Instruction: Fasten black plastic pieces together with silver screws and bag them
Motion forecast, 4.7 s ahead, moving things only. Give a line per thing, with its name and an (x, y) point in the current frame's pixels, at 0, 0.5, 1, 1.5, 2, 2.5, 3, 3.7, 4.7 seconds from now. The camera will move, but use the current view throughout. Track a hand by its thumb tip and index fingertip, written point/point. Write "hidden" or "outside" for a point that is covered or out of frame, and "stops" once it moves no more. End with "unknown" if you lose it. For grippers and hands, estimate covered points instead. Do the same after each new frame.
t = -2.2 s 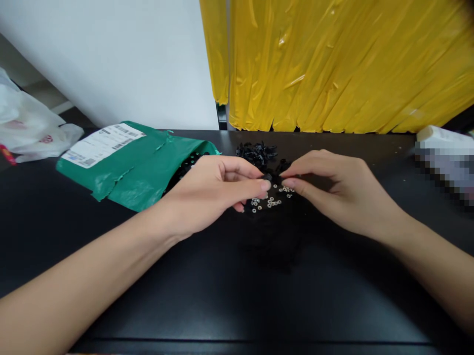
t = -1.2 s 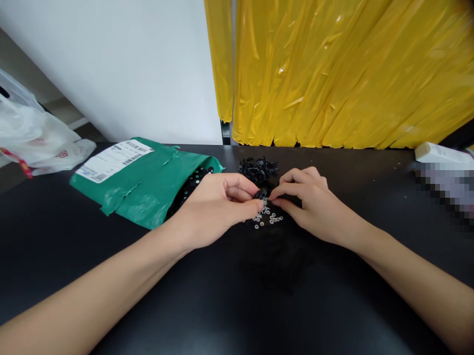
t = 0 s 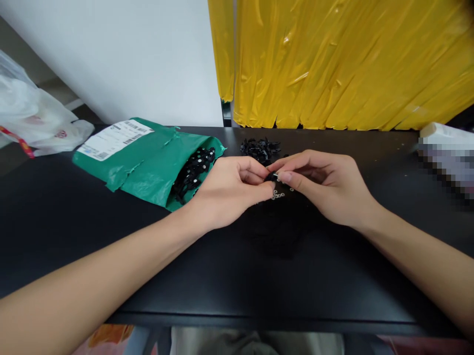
black plastic piece with stem: (272, 178) (272, 179) (280, 190) (281, 188) (279, 191) (280, 193) (277, 193) (282, 193) (291, 187)
left hand: (277, 193)/(272, 185) (280, 195)/(272, 188) (286, 208)/(287, 202) (283, 206)/(285, 202) (282, 216)/(285, 203) (283, 209)/(284, 201) (283, 208)/(286, 201) (291, 205)/(287, 200) (295, 192)/(290, 188)
right hand: (278, 177)/(278, 179) (277, 184)/(272, 175) (282, 198)/(280, 199) (287, 196)/(274, 198) (286, 204)/(281, 199) (284, 206)/(274, 194) (281, 201)/(281, 200) (286, 201)/(278, 190) (288, 187)/(284, 177)

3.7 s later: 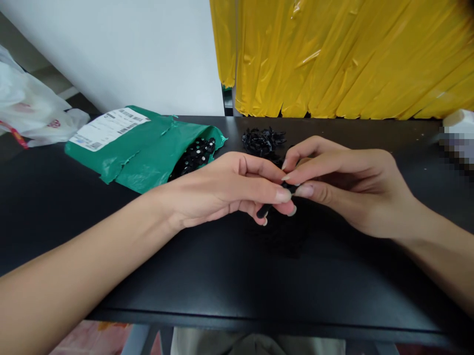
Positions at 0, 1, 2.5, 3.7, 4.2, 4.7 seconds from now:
black plastic piece with stem: (289, 187) (300, 180) (307, 177) (313, 178) stops
left hand: (300, 201)/(295, 195) (305, 186)/(298, 181) (330, 188)/(307, 188) (334, 178)/(311, 191) (329, 177)/(316, 173) (346, 186)/(321, 184)
right hand: (293, 195)/(285, 184) (296, 180)/(293, 168) (312, 182)/(311, 164) (318, 175)/(324, 160) (314, 174)/(324, 162) (315, 175)/(320, 166)

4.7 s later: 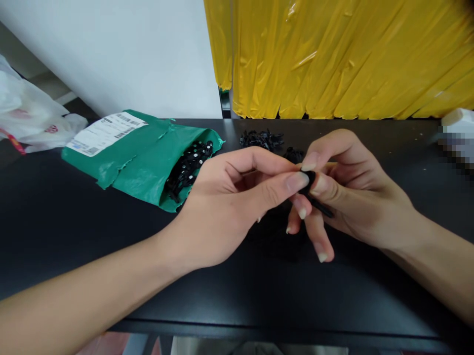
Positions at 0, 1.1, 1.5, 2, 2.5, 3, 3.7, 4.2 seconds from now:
black plastic piece with stem: (308, 183) (322, 177) (313, 184) (323, 183) (309, 189) (319, 183) (313, 177) (296, 183)
left hand: (342, 193)/(317, 190) (342, 179)/(324, 172) (348, 182)/(328, 206) (362, 169)/(334, 178) (335, 183)/(311, 210) (379, 215)/(333, 185) (323, 206)/(323, 176) (317, 178)/(304, 194)
right hand: (311, 180)/(317, 172) (320, 181)/(332, 164) (313, 179)/(319, 166) (326, 177)/(339, 163) (314, 184)/(317, 174) (326, 192)/(341, 172) (315, 172)/(315, 168) (300, 175)/(297, 171)

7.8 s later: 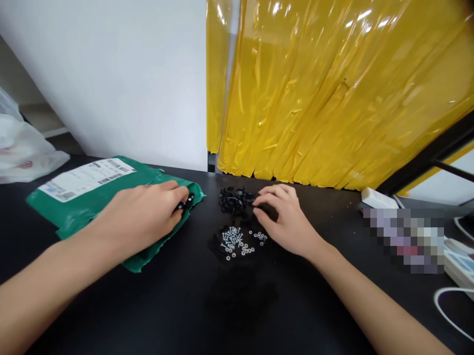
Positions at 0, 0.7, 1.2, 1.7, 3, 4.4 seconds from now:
black plastic piece with stem: hidden hidden hidden (223, 236) (241, 229) (230, 218)
right hand: (257, 211)/(255, 210) (247, 220)/(242, 220) (253, 214)/(250, 214) (258, 208)/(256, 211) (248, 239)/(254, 218) (242, 237)/(250, 243)

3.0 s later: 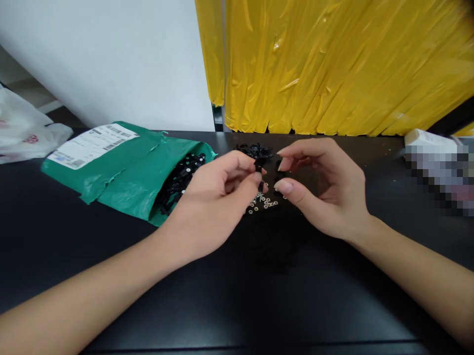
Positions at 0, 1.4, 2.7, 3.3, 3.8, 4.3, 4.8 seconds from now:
black plastic piece with stem: (259, 177) (246, 167) (243, 164) (250, 167) (252, 167) (251, 167) (258, 180)
left hand: (262, 176)/(263, 183) (268, 179)/(254, 174) (262, 174)/(241, 175) (266, 178)/(257, 180) (268, 186)/(264, 181) (272, 178)/(263, 181) (270, 187)/(263, 181)
right hand: (270, 186)/(276, 160) (261, 187)/(271, 194) (264, 202)/(263, 209) (257, 195)/(262, 187) (261, 188)/(263, 184) (266, 185)/(267, 177) (261, 186)/(269, 184)

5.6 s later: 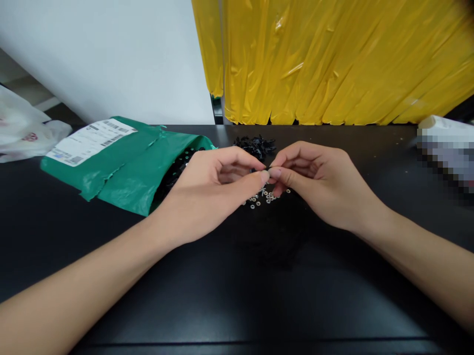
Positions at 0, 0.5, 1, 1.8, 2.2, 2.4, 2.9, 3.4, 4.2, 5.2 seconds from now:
black plastic piece with stem: (264, 171) (251, 172) (257, 177) (261, 177) (260, 180) (261, 178) (257, 179) (257, 178) (264, 172) (264, 172)
left hand: (269, 179)/(268, 176) (253, 180)/(259, 172) (256, 183)/(262, 173) (261, 181)/(260, 179) (259, 184)/(264, 182) (259, 184)/(265, 182) (254, 183)/(260, 182) (255, 182)/(258, 181) (263, 178)/(263, 175) (259, 174)/(261, 176)
right hand: (259, 176)/(271, 177) (263, 174)/(271, 179) (259, 180)/(264, 180) (260, 181)/(260, 189) (258, 185)/(263, 191) (257, 185)/(265, 191) (259, 181)/(267, 190) (261, 181)/(267, 194) (260, 177)/(268, 189) (265, 180)/(270, 188)

